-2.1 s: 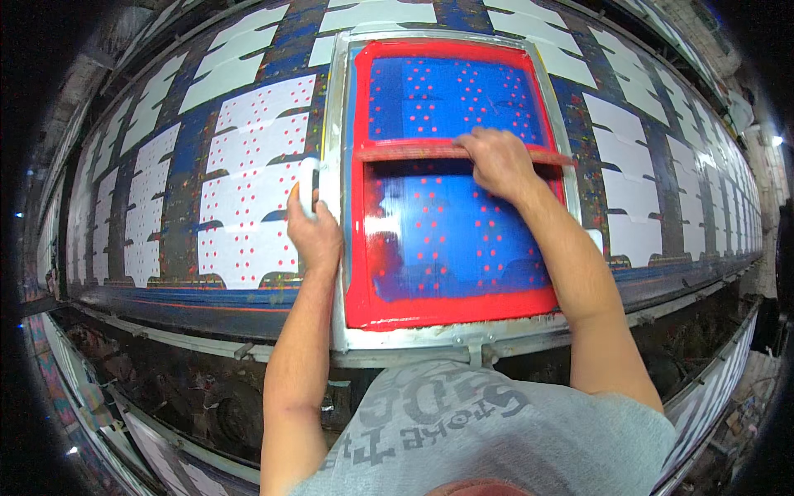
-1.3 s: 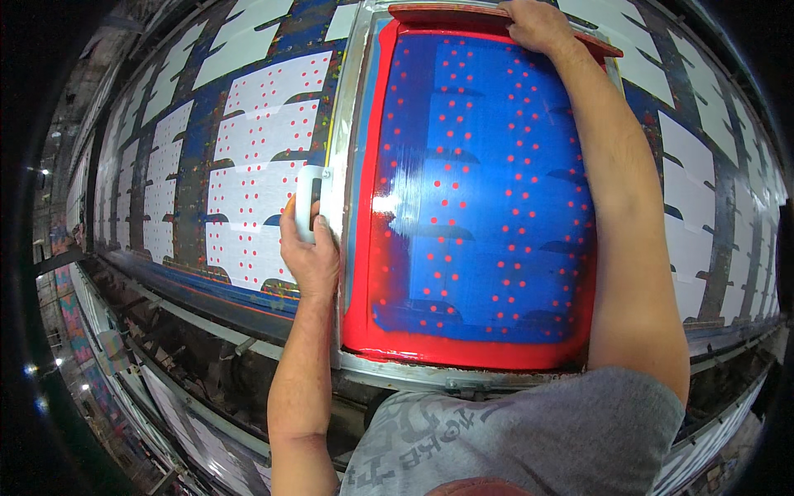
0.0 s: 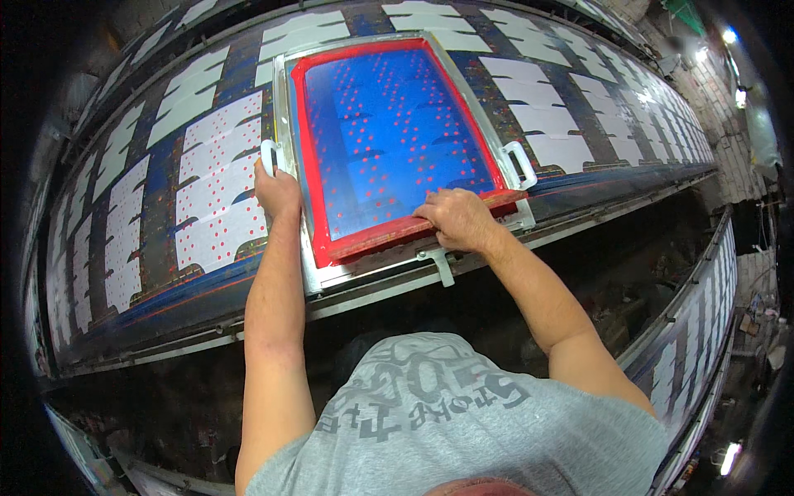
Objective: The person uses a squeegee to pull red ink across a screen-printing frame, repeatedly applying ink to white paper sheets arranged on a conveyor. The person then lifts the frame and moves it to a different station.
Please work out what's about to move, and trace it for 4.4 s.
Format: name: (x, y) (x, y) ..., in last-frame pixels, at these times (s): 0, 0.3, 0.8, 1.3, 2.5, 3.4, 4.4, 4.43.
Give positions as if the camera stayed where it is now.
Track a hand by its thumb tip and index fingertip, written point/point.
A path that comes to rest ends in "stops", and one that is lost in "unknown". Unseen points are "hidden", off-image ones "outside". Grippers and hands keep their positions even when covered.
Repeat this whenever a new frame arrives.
metal screen-printing frame with blue mesh: (387, 146) (391, 142) (379, 145) (399, 139) (531, 107) (540, 119) (534, 122) (534, 122)
red ink-covered squeegee: (424, 224) (426, 238) (445, 233) (423, 251) (560, 198) (570, 206) (573, 191) (572, 191)
left hand: (276, 170)/(262, 158) (272, 170)/(257, 157) (257, 178)/(244, 174) (256, 183)/(247, 186) (423, 122)/(416, 120) (447, 132)/(437, 131) (465, 137)/(451, 128) (465, 136)/(451, 126)
right hand: (437, 225)/(423, 215) (422, 264)/(421, 229) (480, 242)/(477, 218) (509, 176)/(505, 165) (599, 152)/(595, 147) (610, 165)/(606, 157) (593, 195)/(583, 185) (592, 193)/(581, 183)

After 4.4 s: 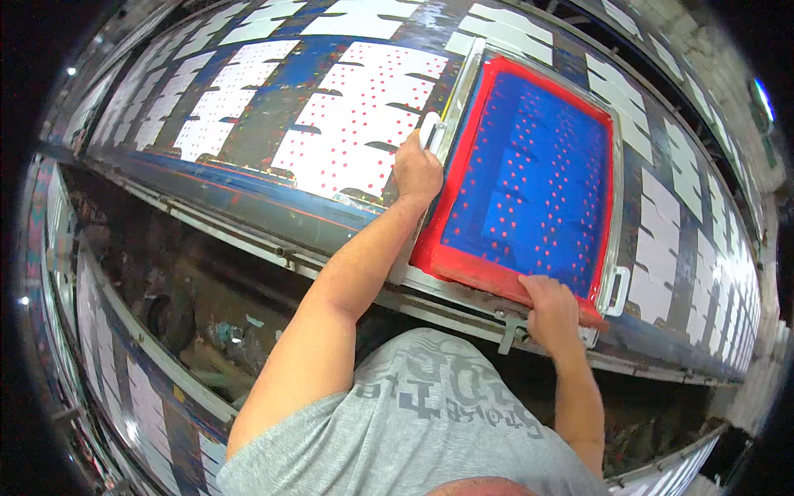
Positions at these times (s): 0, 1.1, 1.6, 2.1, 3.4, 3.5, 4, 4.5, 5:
metal screen-printing frame with blue mesh: (528, 180) (532, 183) (530, 178) (526, 184) (527, 191) (526, 188) (507, 178) (547, 195) (579, 198)
red ink-covered squeegee: (511, 284) (549, 153) (555, 86) (556, 96) (511, 303) (515, 301) (457, 281) (503, 303) (534, 300)
left hand: (425, 151)/(419, 134) (411, 150)/(406, 125) (406, 155)/(400, 131) (408, 150)/(401, 127) (413, 134)/(405, 110) (410, 133)/(401, 110) (395, 129)/(383, 126) (399, 132)/(387, 133) (421, 122)/(415, 122)
right hand: (537, 304)/(529, 283) (558, 160)/(551, 150) (565, 88)/(555, 77) (565, 102)/(557, 93) (491, 319)/(511, 291) (489, 318)/(510, 292) (586, 305)/(604, 287) (607, 291)/(612, 277) (638, 290)/(641, 277)

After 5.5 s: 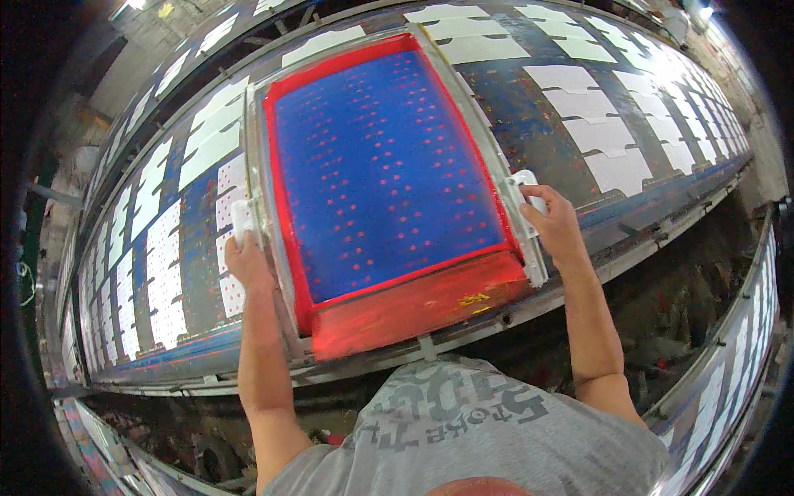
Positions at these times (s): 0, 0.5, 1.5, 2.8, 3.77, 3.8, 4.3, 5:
metal screen-printing frame with blue mesh: (380, 180) (440, 171) (428, 173) (423, 178) (423, 174) (422, 177) (430, 182) (436, 176)
red ink-covered squeegee: (419, 306) (477, 294) (471, 284) (419, 133) (391, 74) (391, 75) (437, 173) (479, 287)
left hand: (248, 231)/(248, 232) (297, 221)/(293, 223) (316, 224)/(303, 217) (311, 231)/(292, 215) (308, 237)/(289, 221) (308, 237)/(289, 221) (307, 226)/(289, 212) (307, 213)/(288, 202)
right hand: (523, 208)/(522, 192) (572, 203)/(569, 191) (524, 288)/(500, 276) (434, 134)/(417, 127) (401, 73)/(389, 71) (401, 76)/(389, 74) (447, 170)/(433, 170) (473, 312)/(468, 279)

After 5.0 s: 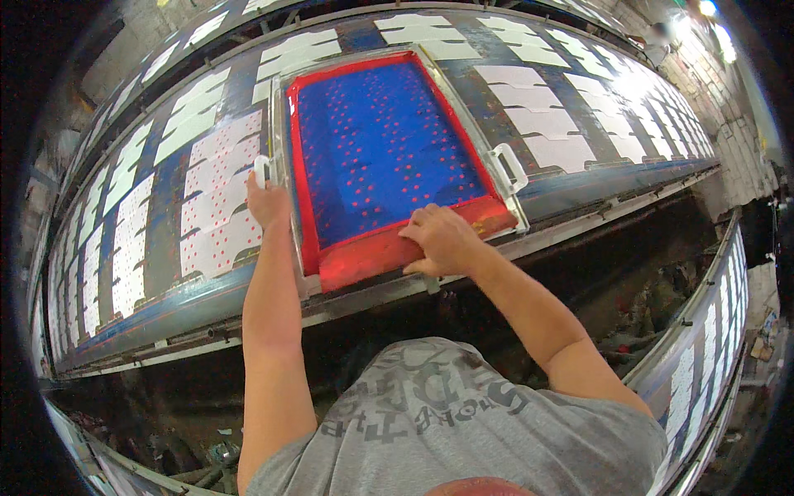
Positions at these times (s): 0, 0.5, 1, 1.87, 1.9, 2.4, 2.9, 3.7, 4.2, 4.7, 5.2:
metal screen-printing frame with blue mesh: (385, 155) (367, 164) (393, 151) (465, 118) (475, 119) (539, 119) (545, 120) (529, 129) (532, 131) (537, 133) (530, 131)
red ink-covered squeegee: (417, 242) (388, 273) (415, 257) (492, 217) (501, 213) (572, 204) (576, 202) (576, 196) (579, 184) (584, 192) (562, 152)
left hand: (266, 182)/(251, 172) (251, 195)/(242, 192) (251, 196)/(245, 196) (305, 151)/(298, 153) (317, 149)/(309, 150) (428, 134)/(417, 132) (447, 132)/(435, 131) (450, 137)/(437, 133) stops
right hand: (412, 267)/(406, 234) (476, 224)/(475, 199) (504, 179)/(499, 168) (566, 146)/(561, 138) (570, 145)/(565, 138) (610, 155)/(604, 150) (615, 159)/(609, 153) (603, 207)/(596, 192) (589, 184)/(577, 177) (597, 192)/(584, 186) (569, 155)/(558, 146)

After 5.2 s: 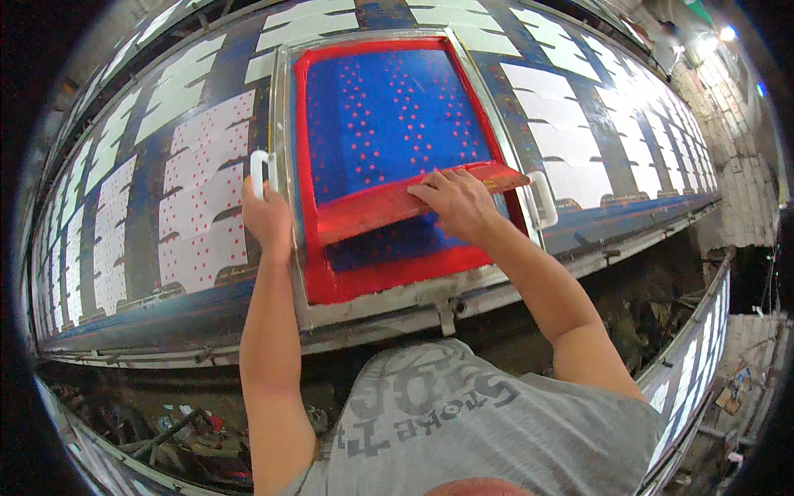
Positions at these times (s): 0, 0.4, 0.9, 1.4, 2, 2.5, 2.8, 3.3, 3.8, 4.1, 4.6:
metal screen-printing frame with blue mesh: (395, 159) (391, 154) (388, 154) (391, 163) (397, 160) (403, 156) (392, 159) (410, 158) (420, 154) (440, 142) (541, 139)
red ink-covered squeegee: (422, 200) (386, 84) (373, 43) (380, 58) (423, 205) (436, 269) (440, 277) (424, 279) (431, 281) (452, 268) (553, 240)
left hand: (264, 185)/(251, 175) (261, 199)/(246, 184) (259, 201)/(245, 191) (259, 198)/(245, 188) (262, 182)/(249, 172) (261, 179)/(247, 169) (250, 188)/(237, 176) (245, 192)/(233, 184) (246, 194)/(237, 189) (251, 176)/(244, 172) (390, 133)/(378, 130)
right hand: (436, 203)/(416, 189) (394, 87)/(382, 81) (386, 40)/(373, 35) (389, 59)/(376, 56) (439, 206)/(417, 201) (429, 290)/(428, 262) (424, 313)/(426, 275) (530, 211)/(537, 188) (542, 203)/(537, 187) (565, 189)/(558, 176) (615, 185)/(610, 178)

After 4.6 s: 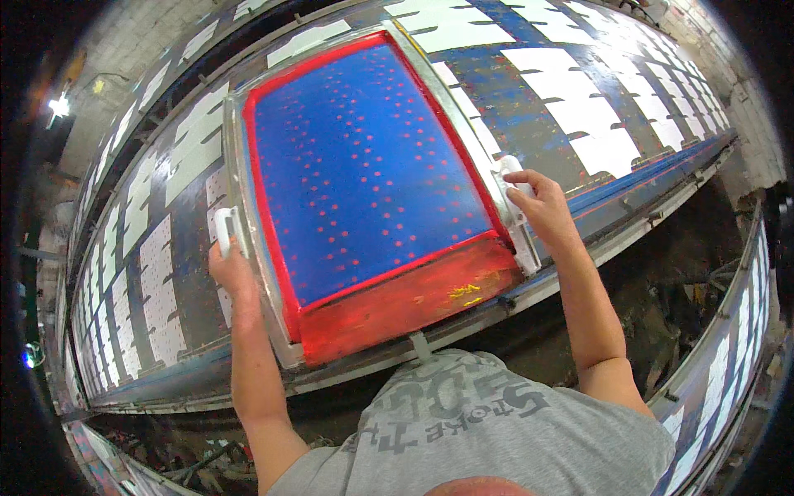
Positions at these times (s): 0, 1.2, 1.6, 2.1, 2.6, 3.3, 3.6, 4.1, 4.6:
metal screen-printing frame with blue mesh: (367, 180) (421, 173) (417, 163) (425, 174) (419, 169) (413, 162) (410, 167) (423, 169) (426, 175)
red ink-covered squeegee: (409, 301) (478, 285) (470, 265) (485, 280) (436, 176) (371, 61) (372, 61) (410, 124) (471, 236)
left hand: (233, 238)/(228, 236) (300, 231)/(291, 228) (310, 221)/(301, 218) (315, 219)/(294, 207) (309, 229)/(287, 217) (305, 240)/(284, 227) (303, 243)/(283, 229) (302, 234)/(286, 219) (305, 222)/(289, 207)
right hand: (510, 194)/(508, 182) (526, 299)/(511, 280) (505, 265)/(478, 253) (510, 276)/(486, 264) (453, 174)/(435, 166) (382, 57)/(368, 55) (384, 60)/(380, 57) (423, 120)/(411, 118) (487, 234)/(466, 231)

